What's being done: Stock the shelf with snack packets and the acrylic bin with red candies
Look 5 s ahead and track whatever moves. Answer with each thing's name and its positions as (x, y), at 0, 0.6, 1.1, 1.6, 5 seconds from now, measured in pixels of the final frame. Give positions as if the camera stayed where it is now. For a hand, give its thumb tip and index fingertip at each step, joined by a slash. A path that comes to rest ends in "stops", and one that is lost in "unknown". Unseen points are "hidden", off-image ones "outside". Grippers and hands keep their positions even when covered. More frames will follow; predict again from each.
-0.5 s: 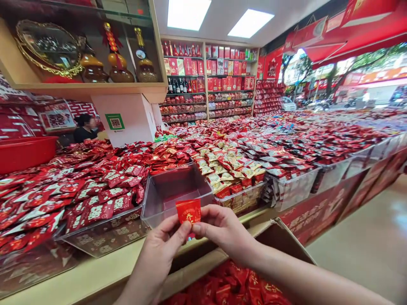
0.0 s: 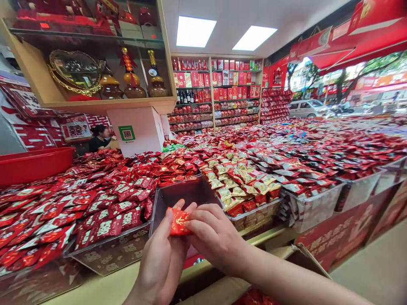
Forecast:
red candy packet: (179, 222) (171, 210) hidden hidden (181, 223)
left hand: (177, 211)/(183, 200) (154, 208)/(172, 204) (164, 256)/(172, 231) (161, 254)/(172, 228) unknown
right hand: (190, 236)/(185, 231) (185, 225)/(181, 221) (173, 219)/(172, 216) (178, 233)/(177, 228) outside

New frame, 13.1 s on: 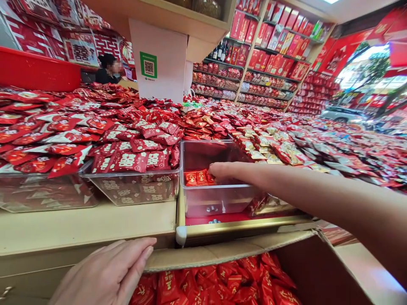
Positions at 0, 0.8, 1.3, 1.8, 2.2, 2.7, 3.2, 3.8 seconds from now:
left hand: (145, 264)/(151, 247) (150, 255)/(151, 241) (167, 268)/(166, 251) outside/(168, 293) outside outside/(214, 287) unknown

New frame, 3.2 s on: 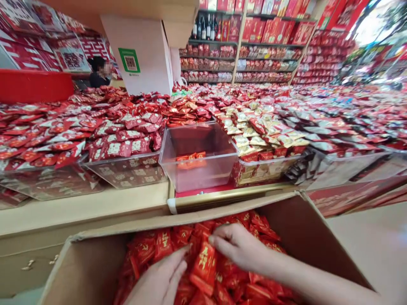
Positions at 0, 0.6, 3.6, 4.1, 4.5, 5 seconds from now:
right hand: (212, 244)/(226, 260) (221, 263)/(224, 262) (197, 155)/(198, 154) (183, 170)/(178, 162) (184, 166)/(179, 158) (193, 266)/(197, 270)

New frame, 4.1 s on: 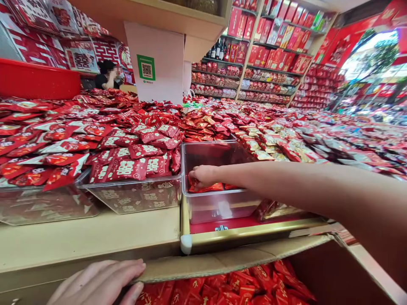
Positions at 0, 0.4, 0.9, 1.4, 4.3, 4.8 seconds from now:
right hand: (197, 191)/(191, 180) (199, 186)/(192, 175) outside outside/(245, 304) (186, 190)/(184, 193) unknown

